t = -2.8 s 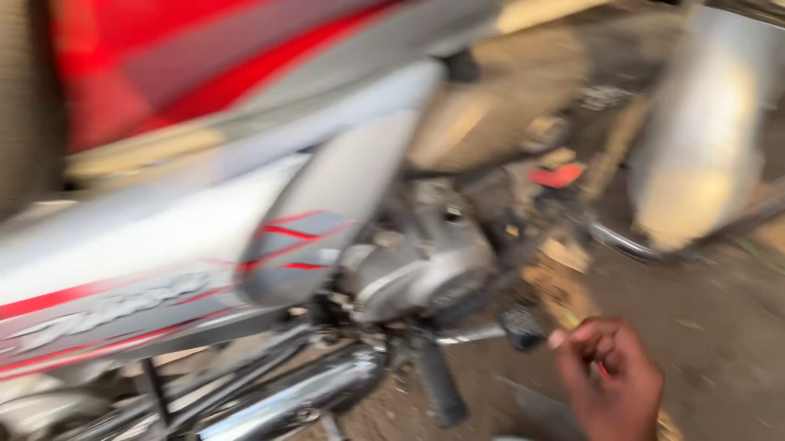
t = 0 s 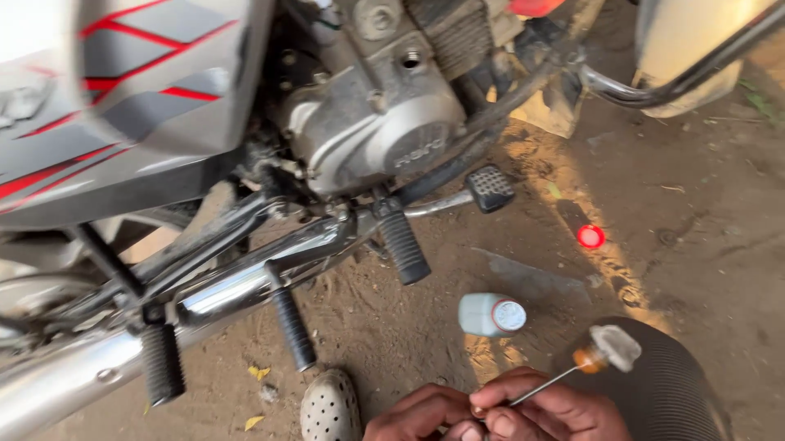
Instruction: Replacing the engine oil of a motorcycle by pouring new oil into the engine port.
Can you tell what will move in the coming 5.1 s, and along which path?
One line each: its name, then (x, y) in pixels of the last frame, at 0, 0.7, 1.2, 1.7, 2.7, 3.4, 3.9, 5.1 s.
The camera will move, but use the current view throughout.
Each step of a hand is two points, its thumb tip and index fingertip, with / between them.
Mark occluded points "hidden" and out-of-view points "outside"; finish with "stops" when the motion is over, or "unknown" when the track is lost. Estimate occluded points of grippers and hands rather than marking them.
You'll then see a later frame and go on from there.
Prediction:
grey engine oil bottle: (488, 315) (446, 380) (465, 350) (464, 348) (470, 344) (470, 344) (470, 345) (479, 348)
oil dipstick with grey knob: (586, 360) (542, 301) (541, 408) (532, 403) (508, 434) (496, 436) (536, 424) (490, 274)
foil bottle seal: (509, 316) (460, 375) (475, 344) (473, 341) (480, 338) (480, 338) (482, 339) (489, 342)
left hand: (484, 426)/(481, 425) (460, 394)/(466, 349) (470, 362)/(466, 332) (471, 361)/(467, 330) (475, 361)/(472, 324) (472, 360)/(472, 326) (473, 356)/(472, 324) (486, 363)/(480, 313)
right hand: (508, 415)/(493, 392) (472, 332)/(465, 324) (480, 361)/(485, 347) (475, 354)/(478, 343) (468, 352)/(470, 348) (463, 349)/(466, 349) (477, 349)/(485, 345) (468, 317)/(480, 324)

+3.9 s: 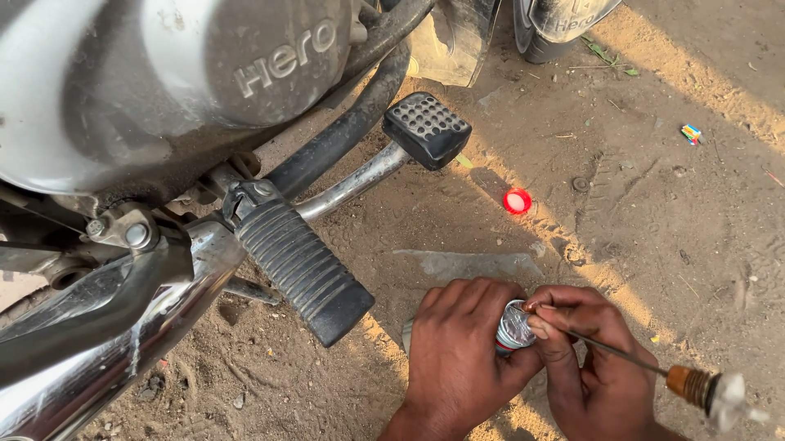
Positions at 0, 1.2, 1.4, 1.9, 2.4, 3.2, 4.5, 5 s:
grey engine oil bottle: (510, 334) (520, 334) (522, 324) (453, 267) (466, 299) (478, 302) hidden hidden
oil dipstick with grey knob: (677, 379) (513, 226) (523, 209) (659, 272) (668, 300) (608, 421) (449, 158) outside
foil bottle seal: (518, 322) (525, 323) (526, 315) (457, 248) (470, 283) (484, 290) hidden hidden
left hand: (535, 339)/(515, 299) (553, 342)/(516, 283) (559, 336)/(519, 287) (516, 269)/(485, 255) (496, 295)/(471, 263) (501, 310)/(481, 269) unknown
right hand: (537, 328)/(547, 316) (511, 290)/(521, 296) (525, 280)/(536, 292) (598, 317)/(589, 304) (554, 306)/(561, 285) (521, 335)/(524, 323) (420, 106)/(397, 77) (263, 4)/outside

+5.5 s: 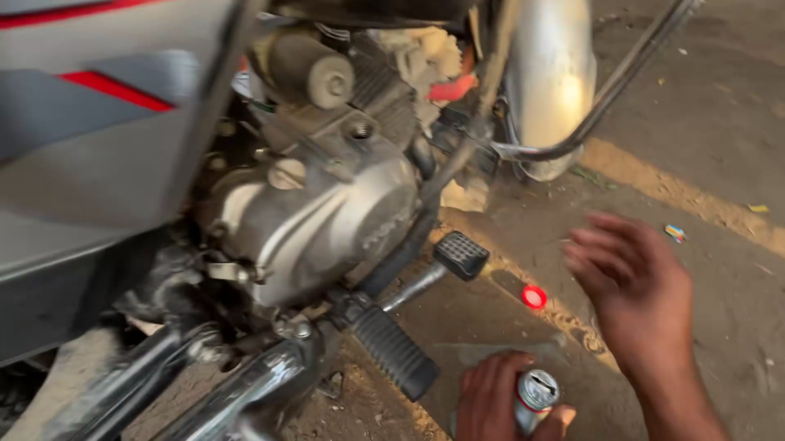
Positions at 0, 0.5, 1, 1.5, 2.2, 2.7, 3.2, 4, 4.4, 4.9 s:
grey engine oil bottle: hidden outside outside outside (565, 439) (567, 431) (557, 432) outside stops
foil bottle seal: hidden outside hidden hidden (586, 426) (526, 406) (490, 431) outside stops
right hand: (560, 267)/(562, 238) outside/(563, 403) outside/(540, 412) outside/(552, 400) (530, 435)/(551, 394) (543, 436)/(577, 398) (531, 438)/(564, 396) (523, 440)/(557, 395) outside/(553, 398) outside/(551, 397)

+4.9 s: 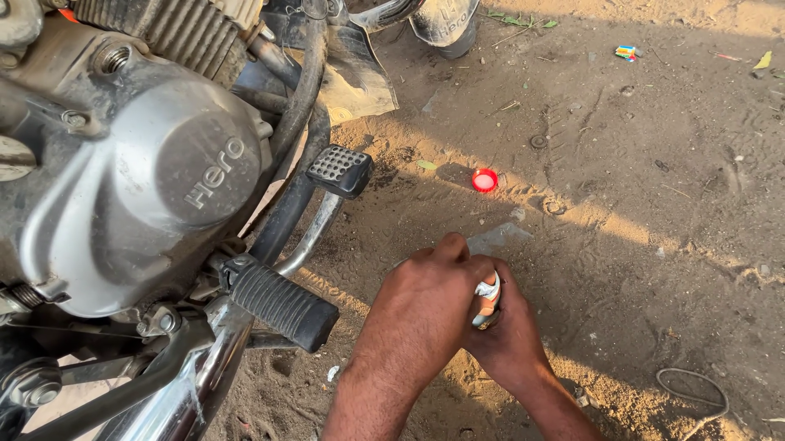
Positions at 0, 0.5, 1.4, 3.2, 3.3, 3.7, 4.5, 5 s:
grey engine oil bottle: (482, 311) (486, 312) (477, 316) (315, 54) (246, 16) outside outside outside
right hand: (441, 325)/(465, 268) (444, 324)/(468, 269) (445, 328)/(466, 269) (326, 38)/outside (281, 27)/outside outside outside outside

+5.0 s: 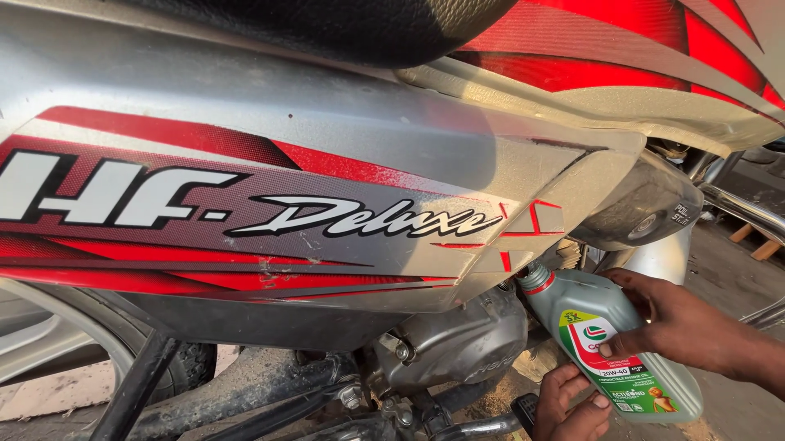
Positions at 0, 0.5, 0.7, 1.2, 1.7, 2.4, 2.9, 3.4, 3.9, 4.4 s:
grey engine oil bottle: (610, 345) (616, 344) (616, 344) (619, 348) (627, 339) (641, 340) (642, 338) stops
left hand: (601, 398)/(578, 366) (602, 395)/(586, 367) (601, 395)/(586, 368) (597, 394)/(584, 372) (601, 397)/(592, 367) (609, 404)/(603, 364) (607, 402)/(605, 360) (611, 404)/(609, 361) stops
right hand: (595, 349)/(597, 285) (600, 349)/(601, 279) (600, 348)/(601, 280) (602, 352)/(608, 284) (611, 347)/(613, 273) (620, 344)/(621, 271) (623, 339)/(621, 275) (628, 339)/(626, 270) (628, 338)/(625, 265) (627, 340)/(622, 275)

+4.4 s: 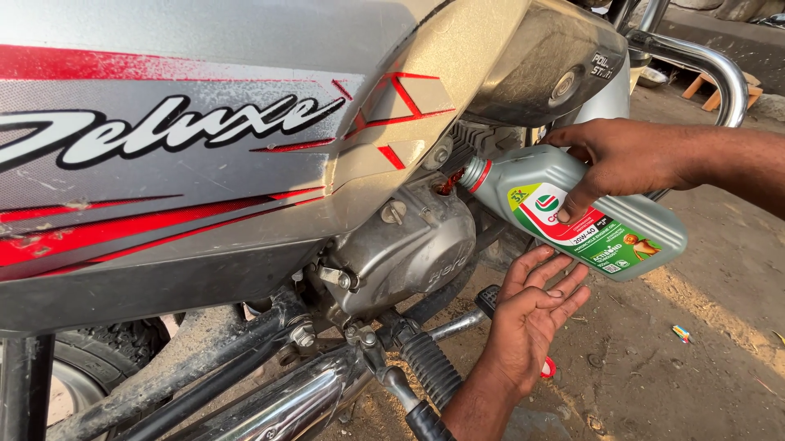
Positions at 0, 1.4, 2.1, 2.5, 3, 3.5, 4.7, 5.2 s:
grey engine oil bottle: (577, 213) (585, 219) (591, 223) (589, 220) (593, 220) (597, 220) (604, 221) (606, 220)
left hand: (551, 293)/(551, 249) (553, 300)/(557, 255) (555, 301)/(561, 258) (553, 300)/(559, 258) (553, 300)/(563, 259) (553, 300)/(565, 259) (555, 299)/(573, 260) (554, 300)/(574, 260)
right hand: (557, 224)/(545, 160) (563, 227)/(549, 168) (568, 229)/(551, 164) (569, 229)/(549, 164) (571, 229)/(556, 164) (570, 228)/(556, 168) (579, 224)/(563, 166) (579, 224)/(563, 166)

